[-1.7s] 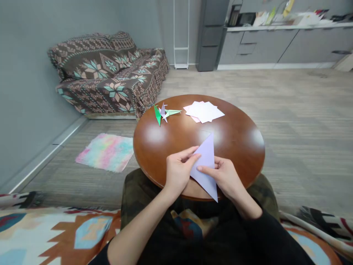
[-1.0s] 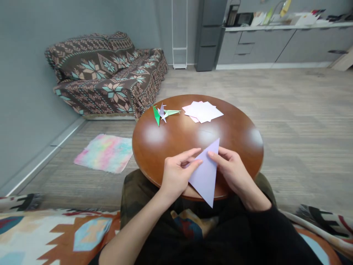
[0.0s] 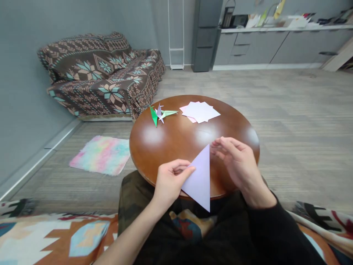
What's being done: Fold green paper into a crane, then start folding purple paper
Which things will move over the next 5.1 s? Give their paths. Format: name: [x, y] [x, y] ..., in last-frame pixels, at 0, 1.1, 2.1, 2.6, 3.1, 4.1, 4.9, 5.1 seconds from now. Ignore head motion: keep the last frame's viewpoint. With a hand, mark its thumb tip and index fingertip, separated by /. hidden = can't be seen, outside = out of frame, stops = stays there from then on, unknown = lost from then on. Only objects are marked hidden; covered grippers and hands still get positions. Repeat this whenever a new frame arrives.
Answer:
purple paper folded into a triangle: [200, 179] [198, 185] [198, 183] [198, 181] [199, 182] [202, 184] [196, 182] [187, 177]
left hand: [197, 168]/[193, 168] [204, 151]/[200, 156] [196, 148]/[193, 150] [199, 151]/[194, 152] [200, 148]/[192, 152] [203, 156]/[201, 157] [191, 146]/[187, 149] [185, 142]/[180, 145]
right hand: [219, 139]/[217, 143] [194, 163]/[197, 168] [198, 160]/[199, 163] [200, 159]/[200, 163] [201, 160]/[202, 164] [199, 160]/[200, 164] [199, 162]/[200, 167] [197, 170]/[199, 173]

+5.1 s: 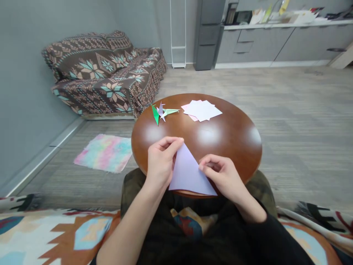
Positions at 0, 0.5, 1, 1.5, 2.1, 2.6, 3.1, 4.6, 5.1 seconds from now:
purple paper folded into a triangle: [189, 174] [202, 181] [201, 180] [203, 181] [203, 183] [205, 182] [197, 176] [191, 156] [190, 159]
left hand: [187, 139]/[181, 143] [202, 152]/[197, 153] [201, 151]/[195, 152] [193, 147]/[190, 148] [189, 144]/[186, 148] [201, 154]/[197, 157] [189, 144]/[185, 148] [183, 142]/[181, 143] [185, 151]/[186, 142]
right hand: [199, 168]/[201, 171] [198, 155]/[199, 158] [198, 155]/[197, 158] [200, 157]/[199, 160] [199, 158]/[199, 163] [199, 158]/[199, 161] [200, 163]/[200, 166] [221, 156]/[220, 158] [194, 166]/[192, 159]

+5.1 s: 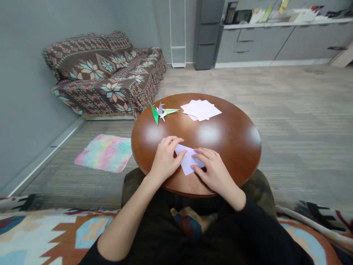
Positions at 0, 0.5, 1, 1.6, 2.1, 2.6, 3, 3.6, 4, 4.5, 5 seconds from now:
left hand: [185, 151]/[185, 142] [190, 167]/[192, 150] [190, 165]/[192, 152] [193, 166]/[192, 154] [194, 166]/[201, 154] [195, 167]/[201, 151] [197, 166]/[201, 150] [195, 165]/[202, 152] [194, 167]/[195, 158] [194, 169]/[194, 153] [193, 166]/[192, 153]
right hand: [193, 166]/[192, 158] [203, 160]/[203, 148] [202, 163]/[200, 150] [201, 164]/[198, 154] [206, 163]/[209, 167] [205, 164]/[207, 167] [203, 166]/[206, 169] [198, 162]/[197, 153] [198, 163]/[198, 153] [197, 164]/[194, 152] [199, 167]/[186, 157]

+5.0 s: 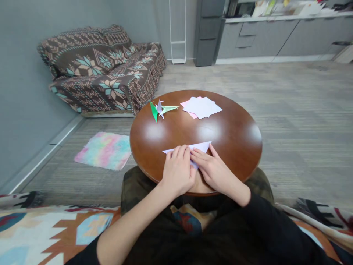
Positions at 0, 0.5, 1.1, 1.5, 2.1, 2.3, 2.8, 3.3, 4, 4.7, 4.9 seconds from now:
left hand: [192, 164]/[192, 150] [194, 162]/[192, 151] [195, 162]/[195, 149] [195, 163]/[194, 149] [192, 166]/[193, 151] [192, 166]/[194, 151] [193, 166]/[196, 152] [197, 164]/[195, 149] [197, 164]/[196, 149] [195, 167]/[196, 159] [195, 167]/[194, 153]
right hand: [199, 165]/[185, 155] [197, 163]/[189, 151] [211, 149]/[208, 140] [202, 161]/[195, 149] [197, 166]/[193, 153] [198, 166]/[194, 154] [202, 168]/[198, 162] [206, 165]/[207, 169] [205, 164]/[206, 169] [202, 161]/[194, 154] [202, 161]/[193, 153]

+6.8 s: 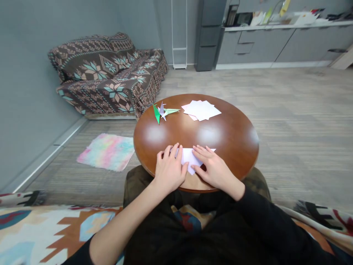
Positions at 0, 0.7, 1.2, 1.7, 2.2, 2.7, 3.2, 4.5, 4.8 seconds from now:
left hand: [186, 162]/[183, 147] [177, 162]/[177, 152] [180, 160]/[171, 150] [170, 160]/[171, 150] [172, 158]/[172, 151] [178, 157]/[172, 151] [183, 160]/[173, 150] stops
right hand: [194, 166]/[191, 152] [195, 165]/[192, 151] [194, 165]/[192, 151] [179, 154]/[172, 149] [179, 155]/[172, 149] [183, 156]/[179, 150] [202, 159]/[198, 149] [203, 158]/[209, 153] [198, 162]/[209, 150]

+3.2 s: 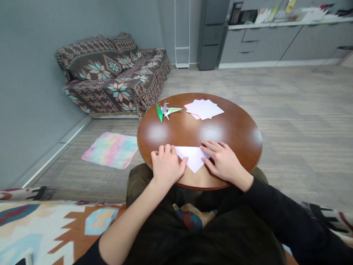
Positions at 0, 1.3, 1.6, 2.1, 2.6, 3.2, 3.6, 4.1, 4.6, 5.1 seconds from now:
purple paper folded into a triangle: [194, 156] [193, 157] [193, 157] [193, 156] [193, 156] [194, 156] [194, 156] [192, 155] [185, 152] [186, 153]
left hand: [185, 158]/[175, 149] [183, 157]/[173, 149] [185, 157]/[173, 150] [189, 161]/[188, 150] [193, 165]/[198, 152] [198, 159]/[203, 156] [198, 160]/[204, 153] [199, 160]/[203, 153] [194, 157]/[197, 153] [192, 156]/[190, 143]
right hand: [204, 158]/[200, 148] [205, 156]/[211, 151] [200, 160]/[211, 149] [199, 162]/[211, 149] [200, 162]/[209, 150] [209, 159]/[205, 156] [207, 155]/[208, 155] [208, 157]/[200, 156] [201, 164]/[197, 165] [202, 167]/[195, 166]

